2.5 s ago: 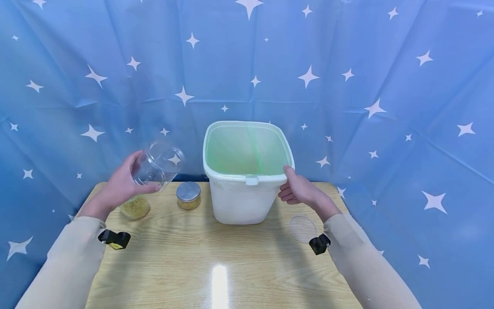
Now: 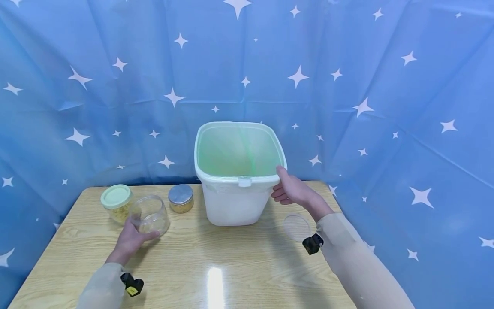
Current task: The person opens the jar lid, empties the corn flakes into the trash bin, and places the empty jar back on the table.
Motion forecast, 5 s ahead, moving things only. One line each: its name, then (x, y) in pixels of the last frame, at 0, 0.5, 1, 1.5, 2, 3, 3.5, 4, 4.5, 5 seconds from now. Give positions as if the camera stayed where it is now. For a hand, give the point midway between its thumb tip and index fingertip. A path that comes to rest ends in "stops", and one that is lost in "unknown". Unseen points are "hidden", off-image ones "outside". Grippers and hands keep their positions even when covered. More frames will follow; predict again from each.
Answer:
small clear corn flakes jar: (181, 203) (181, 203) (181, 203) (181, 203) (181, 203) (188, 202) (188, 212) (190, 227) stops
silver metal jar lid: (181, 194) (181, 194) (181, 194) (181, 194) (181, 194) (185, 193) (187, 205) (190, 220) stops

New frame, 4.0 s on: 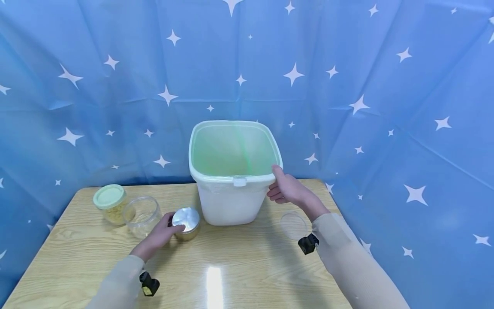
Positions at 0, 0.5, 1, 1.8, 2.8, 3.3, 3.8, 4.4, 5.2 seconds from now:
small clear corn flakes jar: (186, 227) (188, 229) (188, 229) (189, 231) (196, 233) (198, 234) (200, 235) (212, 240) (217, 244)
silver metal jar lid: (185, 220) (187, 220) (188, 220) (194, 226) (204, 229) (207, 230) (212, 231) (224, 236) (228, 238)
left hand: (186, 219) (189, 227) (193, 228) (197, 232) (205, 233) (208, 234) (211, 235) (224, 241) (230, 247)
right hand: (278, 178) (278, 178) (277, 178) (277, 177) (280, 176) (288, 182) (268, 228) (229, 238) (229, 241)

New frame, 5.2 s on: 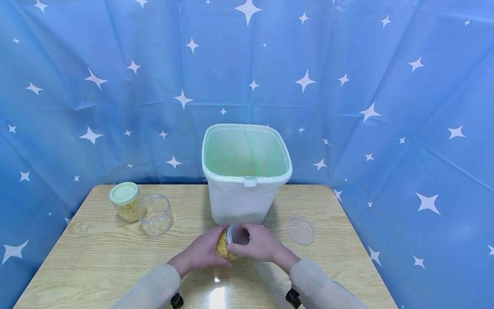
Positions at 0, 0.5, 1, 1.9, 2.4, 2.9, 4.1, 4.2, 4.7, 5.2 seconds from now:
right hand: (239, 241) (236, 244) (236, 244) (236, 241) (234, 239) (239, 238) (239, 235) (238, 237) (235, 242) (240, 230)

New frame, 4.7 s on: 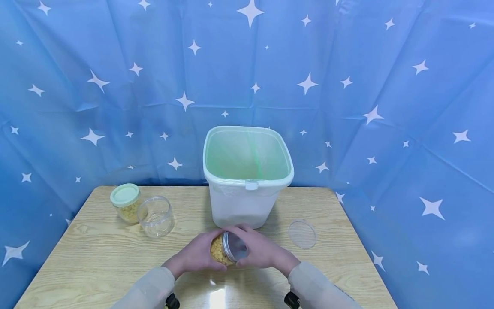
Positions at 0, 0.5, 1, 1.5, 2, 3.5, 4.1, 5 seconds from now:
silver metal jar lid: (235, 245) (235, 244) (234, 244) (234, 244) (234, 243) (241, 242) (260, 243) (277, 242)
right hand: (236, 246) (241, 233) (234, 243) (235, 236) (235, 243) (241, 244) (261, 246) (281, 239)

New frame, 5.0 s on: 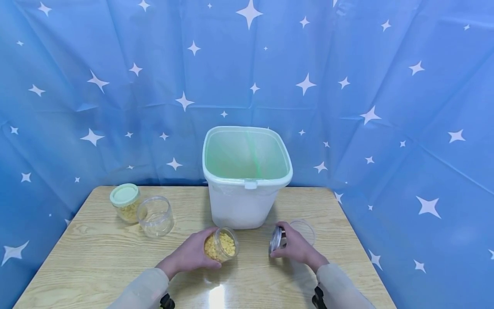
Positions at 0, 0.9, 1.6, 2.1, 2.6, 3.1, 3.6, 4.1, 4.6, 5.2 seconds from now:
small clear corn flakes jar: (220, 245) (219, 245) (218, 244) (209, 241) (195, 228) (178, 204) (169, 177) (173, 159) (184, 149) (194, 144)
left hand: (228, 248) (227, 246) (225, 246) (217, 243) (202, 229) (186, 206) (177, 178) (181, 160) (191, 152) (199, 147)
right hand: (280, 238) (285, 248) (286, 250) (289, 240) (289, 229) (295, 210) (296, 192) (294, 183) (289, 184) (288, 183)

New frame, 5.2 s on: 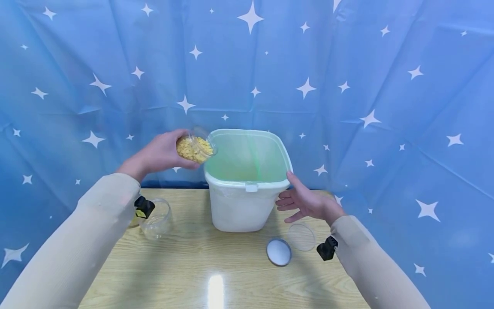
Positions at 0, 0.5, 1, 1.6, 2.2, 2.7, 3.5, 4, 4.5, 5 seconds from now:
small clear corn flakes jar: (195, 147) (201, 145) (206, 143) (212, 143) (213, 145) (214, 145) (218, 149) (222, 148) (224, 149) (226, 150)
left hand: (200, 149) (205, 147) (210, 144) (213, 142) (215, 143) (217, 145) (220, 147) (222, 147) stops

